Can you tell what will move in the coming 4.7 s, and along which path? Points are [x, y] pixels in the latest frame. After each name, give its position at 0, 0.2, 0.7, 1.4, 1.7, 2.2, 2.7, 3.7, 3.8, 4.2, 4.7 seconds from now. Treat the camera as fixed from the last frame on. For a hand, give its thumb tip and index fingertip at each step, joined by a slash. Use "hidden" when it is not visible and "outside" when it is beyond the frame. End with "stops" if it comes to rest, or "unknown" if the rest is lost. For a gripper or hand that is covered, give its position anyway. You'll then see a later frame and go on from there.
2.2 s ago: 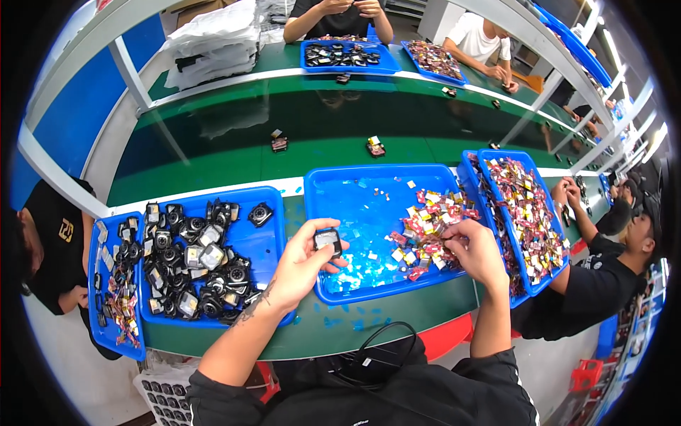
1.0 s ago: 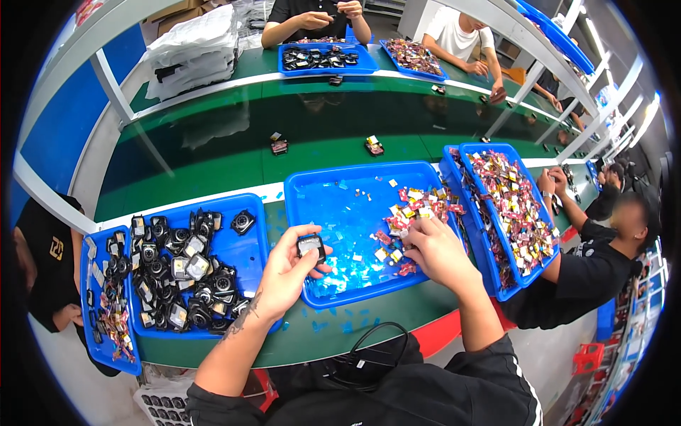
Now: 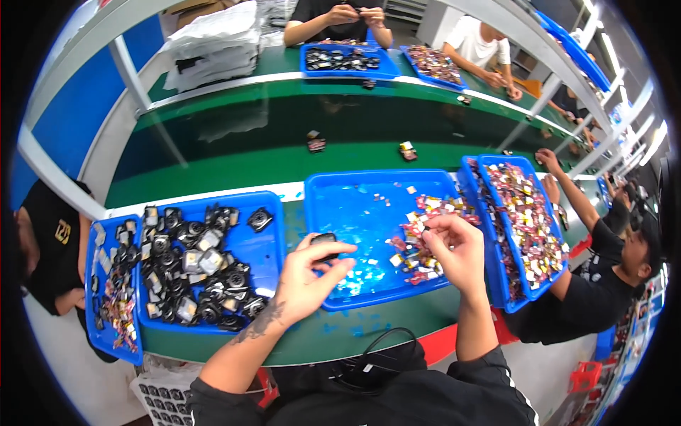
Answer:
black smartwatch case: [325, 244] [336, 250] [342, 255] [341, 258] [320, 245] [339, 256] [351, 237] [356, 247] [358, 248] [347, 237] [351, 250]
red circuit board with battery: [428, 236] [379, 255] [366, 267] [360, 259] [360, 275] [346, 258] [350, 251] [353, 263] [356, 264] [356, 259] [362, 261]
left hand: [348, 267]/[352, 250] [367, 281]/[368, 258] [362, 271]/[359, 262] [355, 264]/[359, 249] [331, 244]/[317, 226] [341, 251]/[338, 237] [348, 255]/[348, 230] [351, 266]/[352, 240] [352, 266]/[352, 240] [337, 250]/[338, 230] [348, 266]/[357, 250]
right hand: [426, 235]/[427, 223] [385, 259]/[386, 250] [376, 262]/[373, 261] [371, 255]/[366, 245] [365, 267]/[361, 261] [358, 257]/[354, 250] [362, 250]/[358, 241] [358, 255]/[365, 252] [359, 257]/[372, 256] [367, 263]/[380, 245] [371, 263]/[370, 254]

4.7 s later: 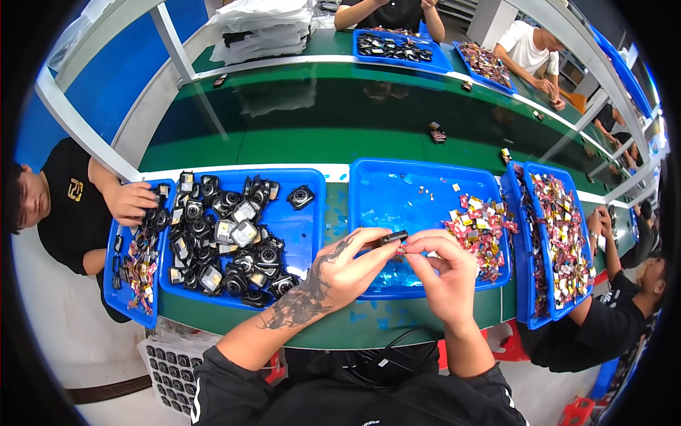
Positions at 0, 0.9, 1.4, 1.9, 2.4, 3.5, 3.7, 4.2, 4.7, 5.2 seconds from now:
black smartwatch case: [392, 239] [396, 238] [391, 237] [380, 238] [407, 136] [428, 134] stops
black smartwatch case: [300, 197] [300, 197] [300, 197] [300, 197] [294, 186] [368, 229] [367, 229] [371, 239] stops
red circuit board with battery: [401, 251] [393, 247] [389, 242] [379, 243] [403, 134] [427, 133] stops
red circuit board with battery: hidden hidden hidden hidden hidden hidden hidden [465, 215] [464, 203] [402, 244]
left hand: [386, 255]/[398, 240] [389, 261]/[391, 230] [390, 258]/[382, 219] [392, 259]/[387, 224] [304, 200]/[309, 184] [372, 226]/[371, 215] [369, 227]/[370, 214] [372, 236]/[374, 223] [387, 256]/[396, 241] [396, 259]/[399, 244]
right hand: [409, 254]/[410, 246] [403, 255]/[418, 230] [399, 252]/[412, 219] [399, 253]/[405, 224] [401, 142]/[415, 122] [482, 247]/[488, 232] [482, 268]/[483, 251] [470, 226]/[467, 217] [473, 206]/[471, 206] [411, 254]/[412, 247]

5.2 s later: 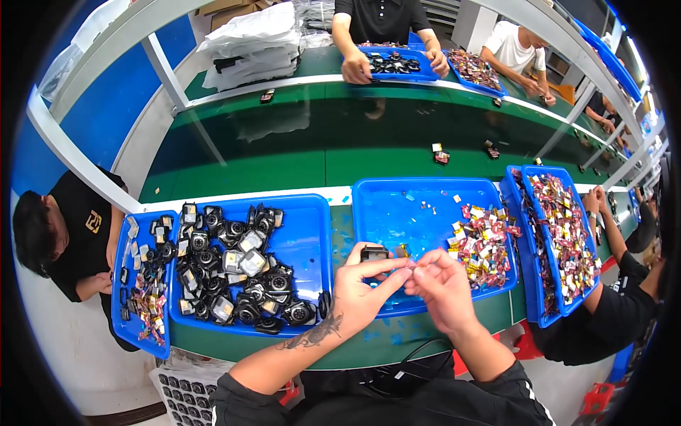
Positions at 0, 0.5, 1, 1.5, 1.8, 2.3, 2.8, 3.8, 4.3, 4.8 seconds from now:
black smartwatch case: [373, 256] [375, 258] [377, 258] [384, 270] [375, 248] [391, 261] [402, 256] [404, 256] [399, 254] [408, 261]
red circuit board with battery: [408, 261] [403, 278] [403, 276] [404, 294] [413, 255] [400, 270] [403, 272] [401, 274] [406, 274] [421, 276]
left hand: [403, 276]/[405, 261] [400, 279]/[401, 273] [402, 281]/[401, 274] [405, 280]/[409, 278] [379, 258]/[378, 230] [387, 265]/[391, 249] [395, 269]/[398, 247] [394, 274]/[399, 249] [387, 265]/[390, 247] [391, 277]/[409, 260]
right hand: [417, 270]/[418, 262] [405, 268]/[406, 262] [407, 266]/[411, 260] [412, 276]/[401, 261] [427, 258]/[421, 250] [409, 266]/[406, 254] [412, 264]/[410, 256] [405, 269]/[415, 268] [418, 283]/[426, 264] [430, 274]/[431, 263]

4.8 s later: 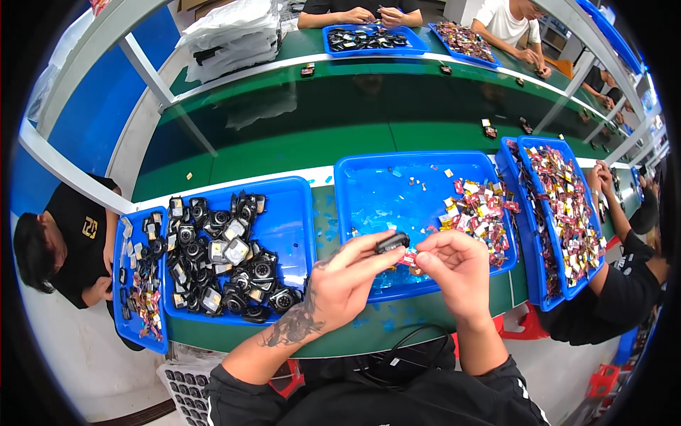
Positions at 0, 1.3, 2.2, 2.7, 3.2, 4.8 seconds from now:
black smartwatch case: [392, 243] [391, 245] [379, 159] [430, 135] stops
black smartwatch case: hidden hidden hidden [313, 260] [367, 252] [376, 253]
red circuit board with battery: [408, 259] [396, 257] [377, 163] [428, 134] stops
left hand: [375, 261]/[392, 242] [389, 269]/[394, 244] [325, 274]/[323, 248] [309, 265]/[309, 261] [371, 246]/[365, 215] [395, 280]/[397, 268]
right hand: [417, 257]/[418, 245] [405, 260]/[420, 239] [401, 162]/[404, 137] [373, 156]/[370, 151] [397, 255]/[398, 242] [409, 268]/[413, 263]

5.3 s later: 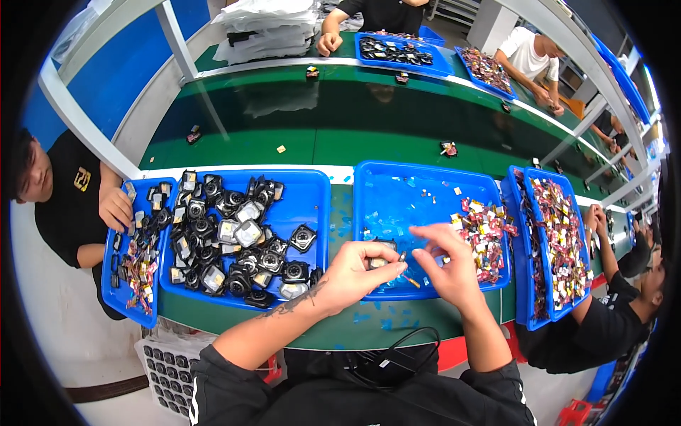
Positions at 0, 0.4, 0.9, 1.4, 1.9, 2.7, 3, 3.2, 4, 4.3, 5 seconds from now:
black smartwatch case: [380, 255] [376, 237] [364, 229] [360, 222] [386, 249] [378, 234] [393, 239] [398, 238] [389, 232] [394, 235] [406, 253]
red circuit board with battery: [406, 274] [421, 263] [404, 276] [404, 277] [404, 271] [411, 262] [390, 269] [395, 261] [398, 255] [401, 259] [415, 267]
left hand: [402, 267]/[402, 268] [371, 239]/[371, 223] [374, 227]/[369, 212] [363, 223]/[364, 212] [403, 278]/[410, 256] [387, 249]/[386, 218] [385, 253]/[390, 224] [390, 255]/[396, 225] [382, 251]/[382, 219] [382, 260]/[397, 240] [388, 268]/[395, 260]
right hand: [422, 250]/[418, 234] [432, 251]/[433, 245] [428, 258]/[429, 255] [423, 280]/[430, 276] [416, 274]/[419, 269] [414, 257]/[415, 245] [397, 253]/[396, 242] [400, 249]/[401, 244] [409, 254]/[419, 250] [406, 260]/[408, 250] [414, 267]/[416, 260]

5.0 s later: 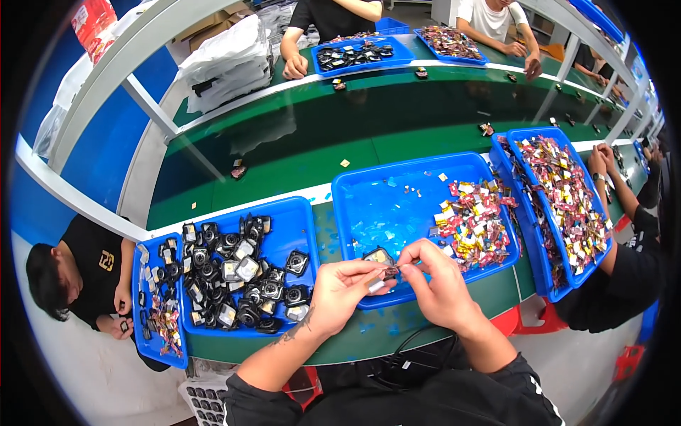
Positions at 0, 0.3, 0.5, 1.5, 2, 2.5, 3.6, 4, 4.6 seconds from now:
black smartwatch case: [379, 261] [374, 259] [373, 256] [392, 182] [399, 148] stops
black smartwatch case: [297, 263] [297, 263] [297, 263] [324, 245] [350, 253] [338, 252] [364, 267] [360, 258] [358, 268]
red circuit board with battery: [387, 274] [377, 271] [375, 266] [390, 145] stops
red circuit board with battery: hidden hidden hidden hidden hidden [451, 220] [390, 274] [401, 250] [381, 266]
left hand: [378, 275]/[385, 265] [380, 275]/[386, 258] [381, 277]/[385, 255] [310, 250]/[319, 241] [350, 261]/[340, 227] [342, 251]/[334, 236] [387, 280]/[387, 270] [386, 271]/[387, 255] [378, 269]/[383, 262]
right hand: [404, 269]/[403, 262] [392, 270]/[403, 252] [390, 267]/[403, 249] [349, 169]/[354, 167] [369, 250]/[370, 234] [463, 223]/[461, 218] [389, 267]/[394, 260] [407, 249]/[411, 247] [400, 268]/[399, 264]

